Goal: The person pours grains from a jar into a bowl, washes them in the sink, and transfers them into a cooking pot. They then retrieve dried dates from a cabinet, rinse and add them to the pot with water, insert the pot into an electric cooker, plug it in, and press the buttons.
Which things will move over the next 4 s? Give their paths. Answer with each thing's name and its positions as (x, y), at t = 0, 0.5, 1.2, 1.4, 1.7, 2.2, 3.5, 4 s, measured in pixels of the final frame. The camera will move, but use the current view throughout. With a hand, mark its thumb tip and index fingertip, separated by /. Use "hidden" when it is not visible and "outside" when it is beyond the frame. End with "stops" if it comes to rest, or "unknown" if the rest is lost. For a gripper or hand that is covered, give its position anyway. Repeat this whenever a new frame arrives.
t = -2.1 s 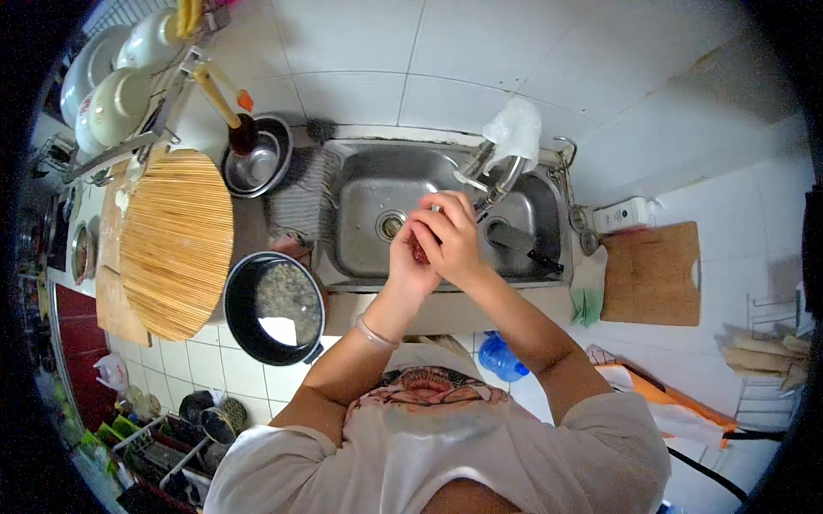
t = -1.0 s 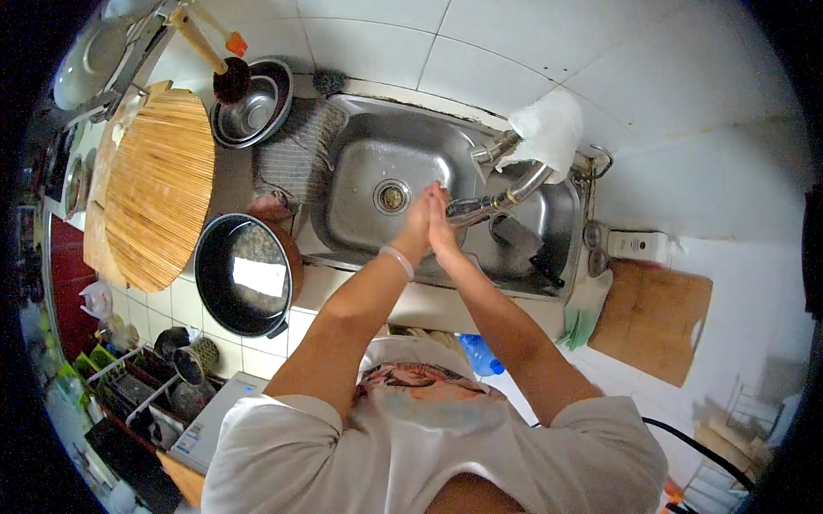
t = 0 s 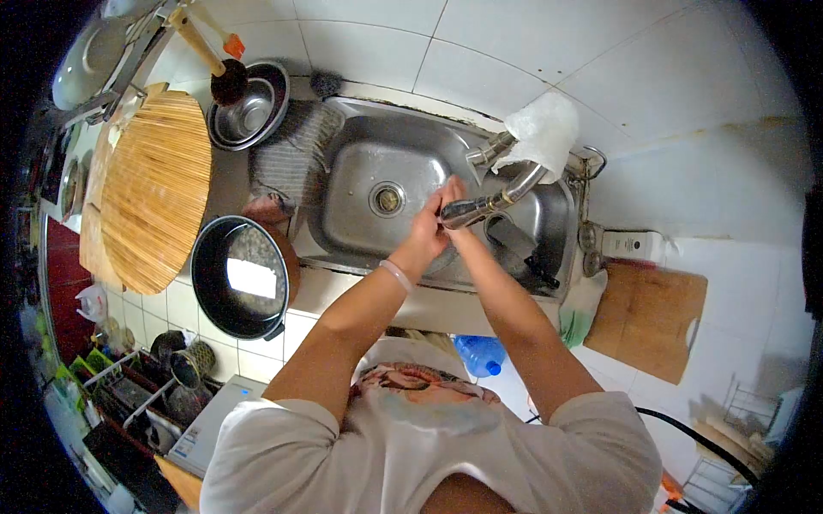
handful of dried red dates: (440, 216) (434, 204) (416, 200) (409, 199) (388, 219) (247, 280) (256, 291) (268, 304)
left hand: (440, 191)/(453, 187) (429, 192)/(431, 192) (395, 222)/(391, 222) (415, 187)/(422, 195) (386, 206)/(390, 212) (229, 277)/(231, 270) (220, 323)/(219, 321) (255, 344)/(268, 343)
right hand: (440, 187)/(444, 175) (451, 183)/(440, 187) (437, 226)/(429, 223) (415, 242)/(409, 239) (403, 254)/(401, 257) (377, 215)/(376, 216) (205, 236)/(205, 219) (226, 243)/(220, 223)

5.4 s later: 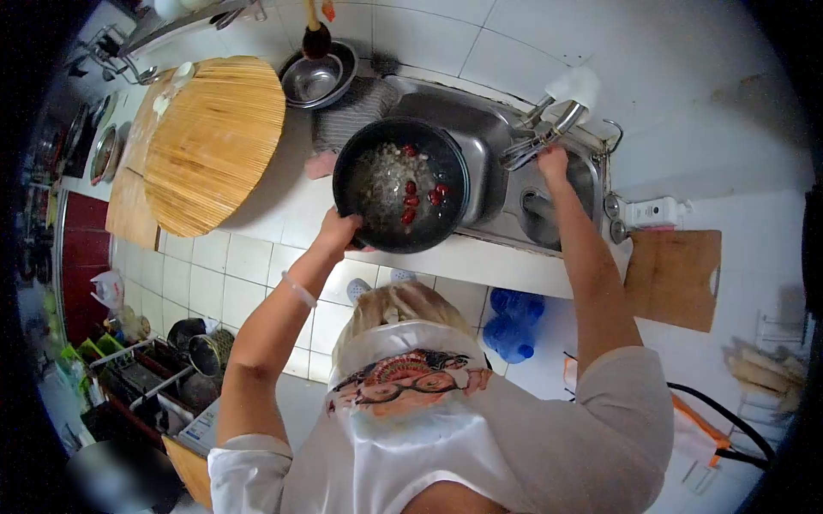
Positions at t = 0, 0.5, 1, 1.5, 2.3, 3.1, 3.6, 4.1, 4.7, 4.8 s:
handful of dried red dates: (415, 195) (468, 176) (463, 172) (463, 173) (444, 188) (216, 326) (126, 356) (74, 310) (42, 286) (39, 281)
black inner cooking pot: (401, 185) (459, 167) (463, 170) (465, 173) (453, 189) (220, 318) (119, 351) (71, 312) (40, 287) (37, 282)
left hand: (359, 219)/(363, 210) (429, 185)/(429, 181) (435, 189)/(434, 191) (432, 190)/(434, 194) (419, 211)/(424, 212) (219, 366)/(223, 349) (121, 388)/(125, 388) (73, 343)/(75, 343) (42, 308)/(43, 308) (38, 303)/(39, 302)
right hand: (542, 146)/(541, 143) (522, 132)/(517, 127) (516, 135)/(515, 131) (515, 136)/(516, 131) (534, 135)/(532, 132) (213, 280)/(225, 256) (121, 308)/(123, 306) (72, 281)/(75, 279) (40, 263)/(41, 260) (38, 259)/(40, 255)

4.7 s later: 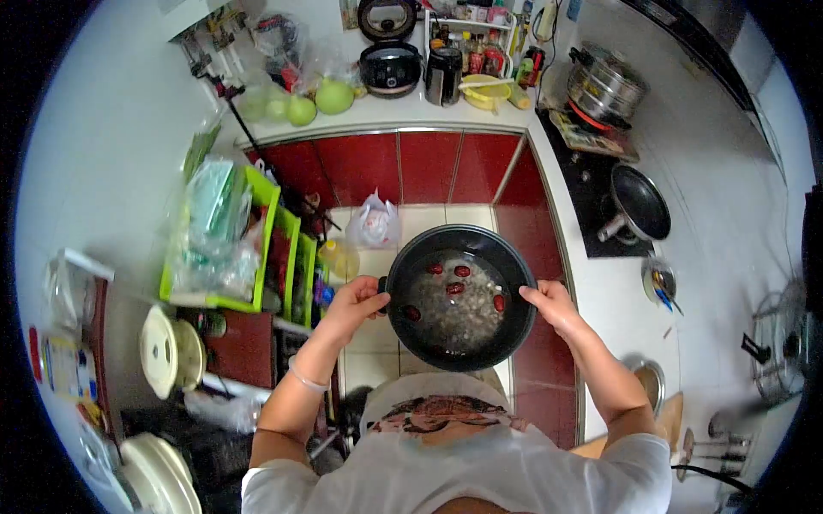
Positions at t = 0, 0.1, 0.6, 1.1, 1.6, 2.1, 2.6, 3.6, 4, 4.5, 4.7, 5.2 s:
handful of dried red dates: (453, 285) (449, 227) (422, 48) (385, 17) hidden hidden hidden hidden hidden hidden hidden hidden
black inner cooking pot: (459, 297) (454, 235) (423, 37) (389, 11) (386, 41) (388, 51) (393, 34) hidden hidden hidden hidden hidden
black and rose-gold cooker lid: (387, 18) (387, 18) (387, 18) (387, 18) (387, 18) (387, 18) (385, 16) (385, 52) (378, 56) stops
black power plug with cord: hidden hidden hidden hidden hidden hidden (427, 25) (434, 10) outside outside outside outside
left hand: (387, 293)/(385, 287) (384, 231)/(383, 228) (372, 42)/(370, 46) (362, 13)/(359, 18) (365, 45)/(357, 49) (365, 61)/(359, 58) outside (408, 43)/(403, 41) outside outside outside (522, 4)/outside
right hand: (522, 288)/(533, 303) (512, 231)/(524, 248) (459, 38)/(458, 49) (417, 12)/(419, 20) (412, 44)/(420, 48) (410, 50)/(422, 54) (422, 26)/(431, 32) (432, 9)/(429, 12) (439, 4)/(438, 4) (443, 12)/(439, 14) outside (528, 1)/(527, 2)

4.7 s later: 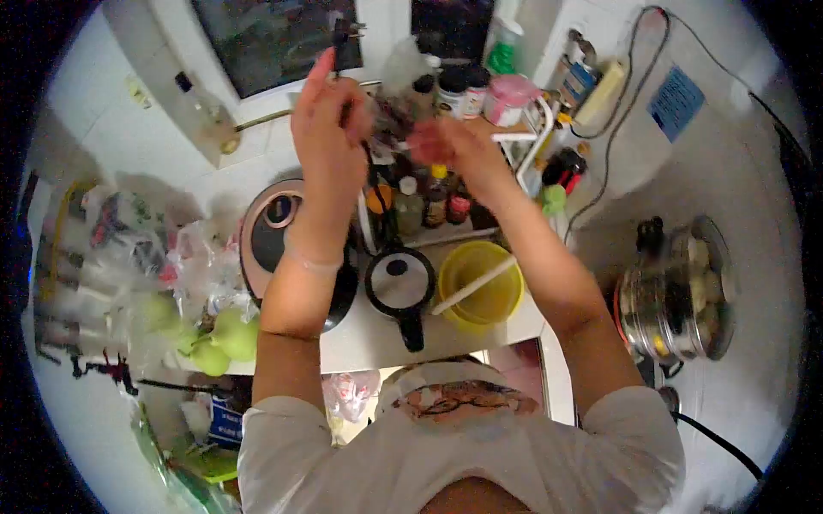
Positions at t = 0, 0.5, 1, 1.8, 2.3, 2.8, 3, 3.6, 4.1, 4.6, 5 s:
black power plug with cord: (343, 39) (594, 101) (588, 117) (579, 112) (576, 114) (590, 114) (590, 109) (589, 113) (589, 113) hidden hidden
left hand: (344, 85)/(332, 54) (595, 121)/(589, 91) (589, 127)/(584, 111) (585, 118)/(574, 106) (582, 120)/(570, 106) (592, 129)/(582, 108) (594, 126)/(584, 103) (602, 157)/(595, 132) (562, 247)/(554, 205) (316, 321)/(290, 305) (299, 333)/(257, 326)
right hand: (440, 121)/(416, 129) (612, 114)/(607, 110) (597, 69)/(608, 83) (618, 84)/(612, 85) (615, 85)/(612, 89) (614, 81)/(613, 88) (608, 79)/(609, 84) (614, 76)/(621, 92) (604, 76)/(618, 81) (480, 131)/(469, 123) (300, 276)/(289, 258)

